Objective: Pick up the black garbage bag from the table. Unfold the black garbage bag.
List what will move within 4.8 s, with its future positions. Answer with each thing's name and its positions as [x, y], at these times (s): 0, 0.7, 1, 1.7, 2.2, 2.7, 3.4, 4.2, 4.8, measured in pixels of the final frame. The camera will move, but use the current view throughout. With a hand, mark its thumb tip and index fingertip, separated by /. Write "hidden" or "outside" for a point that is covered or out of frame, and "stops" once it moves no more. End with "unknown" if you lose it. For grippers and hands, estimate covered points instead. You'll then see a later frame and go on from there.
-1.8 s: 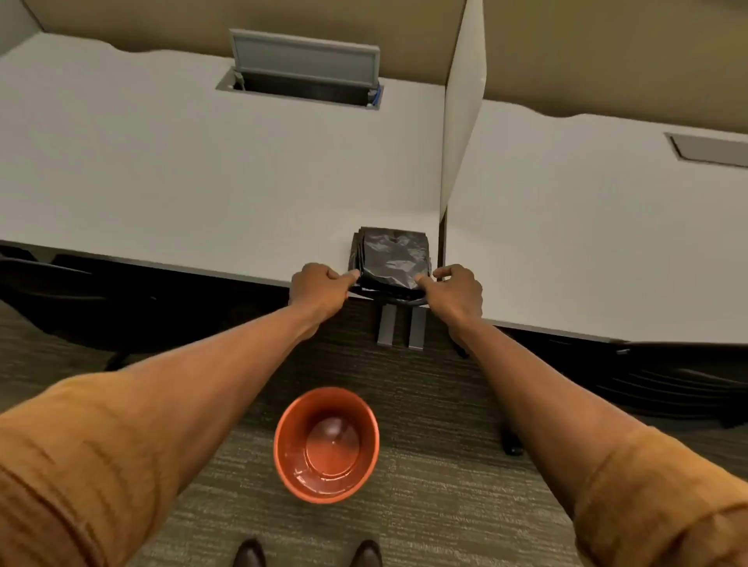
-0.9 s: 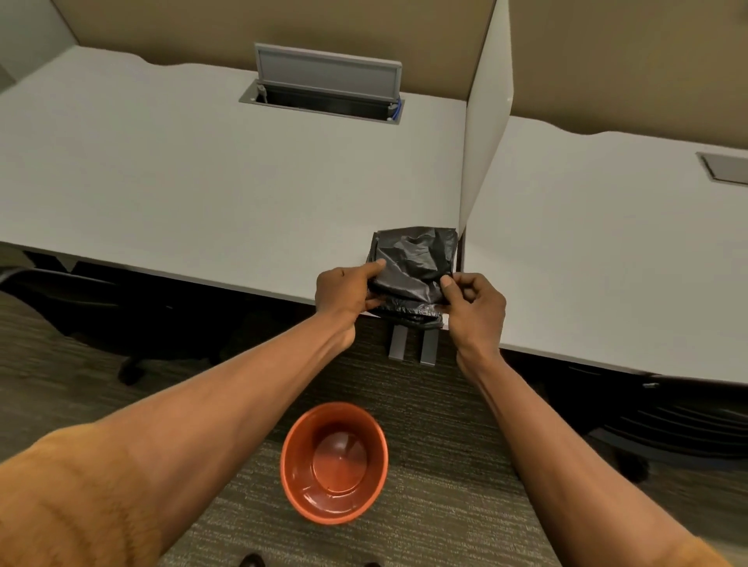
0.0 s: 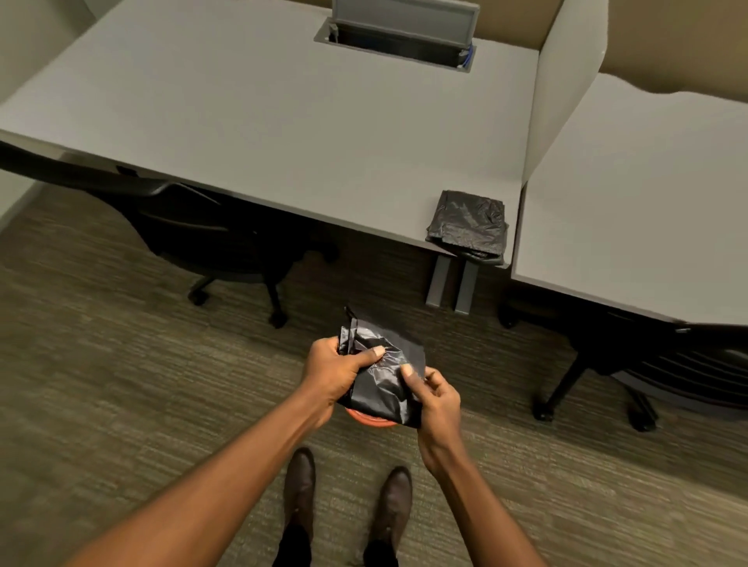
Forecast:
black garbage bag: [382, 368] [357, 400] [362, 403] [341, 395] [353, 409] [349, 432] [375, 401] [374, 329] [393, 400]
left hand: [383, 356]/[376, 348] [344, 349]/[344, 379] [345, 362]/[351, 379] [314, 328]/[324, 365] [322, 379]/[289, 365] [266, 383]/[270, 371] [269, 372]/[281, 353] [250, 342]/[268, 328] [294, 382]/[309, 378]
right hand: [399, 372]/[400, 372] [418, 371]/[414, 376] [404, 368]/[406, 366] [382, 376]/[373, 368] [399, 364]/[390, 357] [375, 386]/[395, 370] [468, 382]/[464, 366] [495, 314]/[483, 315] [474, 358]/[467, 384]

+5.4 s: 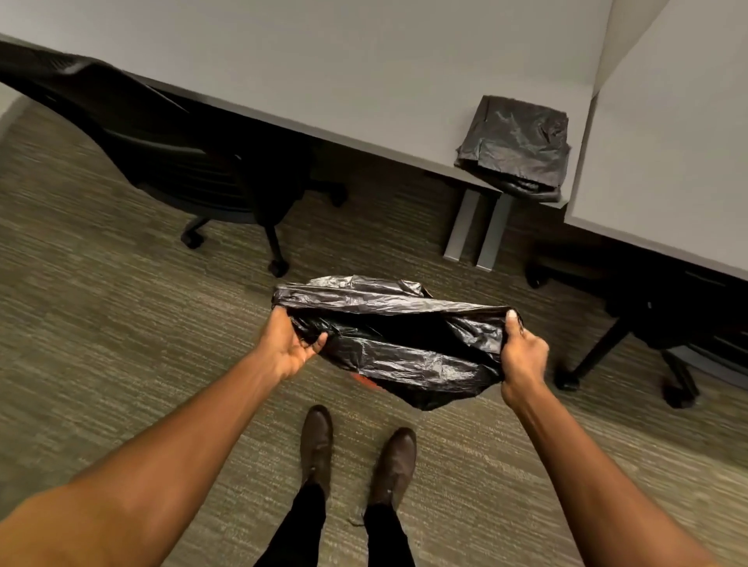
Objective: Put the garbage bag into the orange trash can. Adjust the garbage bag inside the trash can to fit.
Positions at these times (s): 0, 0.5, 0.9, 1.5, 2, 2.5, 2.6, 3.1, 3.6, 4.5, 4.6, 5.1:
black garbage bag: [395, 339] [387, 346] [378, 357] [382, 352] [382, 347] [385, 360] [385, 362] [385, 347] [386, 339] stops
left hand: [298, 303]/[319, 303] [316, 333]/[326, 335] [319, 351]/[327, 353] [316, 349]/[324, 347] [313, 347]/[324, 347] [317, 353]/[327, 362] [318, 357]/[330, 365] [333, 332]/[337, 334] [341, 301]/[334, 300] [349, 304]/[353, 300] [354, 295]/[353, 295] [355, 285]/[346, 286]
right hand: [506, 315]/[490, 327] [472, 333]/[461, 364] [460, 348]/[440, 369] [447, 362]/[444, 362] [451, 349]/[446, 349] [446, 374]/[435, 377] [447, 378]/[437, 384] [449, 349]/[447, 354] [437, 316]/[439, 313] [430, 316]/[425, 310] [432, 316]/[425, 310] [448, 298]/[444, 300]

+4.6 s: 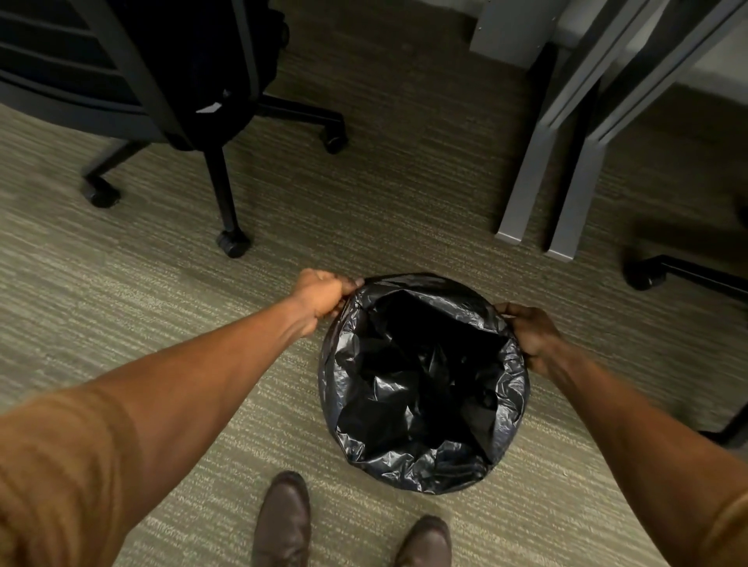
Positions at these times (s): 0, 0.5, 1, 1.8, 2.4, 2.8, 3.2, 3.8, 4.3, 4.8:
left hand: [356, 291]/[353, 292] [359, 271]/[341, 274] [337, 361]/[338, 297] [402, 465]/[351, 412] [446, 525]/[411, 432] [447, 481]/[405, 414] [366, 401]/[346, 376] [371, 401]/[366, 361] [327, 388]/[320, 356] [363, 406]/[316, 402]
right hand: [497, 333]/[485, 322] [538, 303]/[529, 308] [493, 365]/[515, 333] [429, 432]/[444, 423] [382, 376]/[371, 349] [378, 354]/[375, 349] [431, 429]/[438, 393] [481, 389]/[502, 373] [476, 439]/[487, 415] [480, 427]/[522, 430]

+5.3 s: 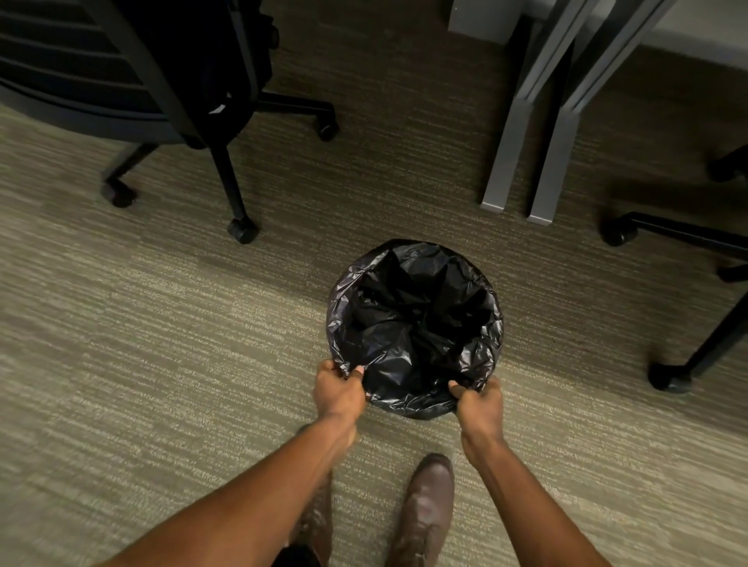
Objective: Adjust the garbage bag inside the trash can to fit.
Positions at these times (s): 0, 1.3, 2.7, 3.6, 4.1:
black garbage bag: [415, 329] [417, 336] [410, 328] [411, 328] [428, 251]
orange trash can: [415, 329] [418, 337] [410, 328] [411, 328] [427, 252]
left hand: [358, 371]/[350, 366] [339, 303]/[331, 299] [361, 373]/[335, 358] [338, 322]/[330, 310] [356, 261]/[342, 253]
right hand: [446, 389]/[462, 377] [389, 260]/[369, 246] [463, 368]/[487, 360] [448, 378]/[478, 373] [484, 290]/[504, 287]

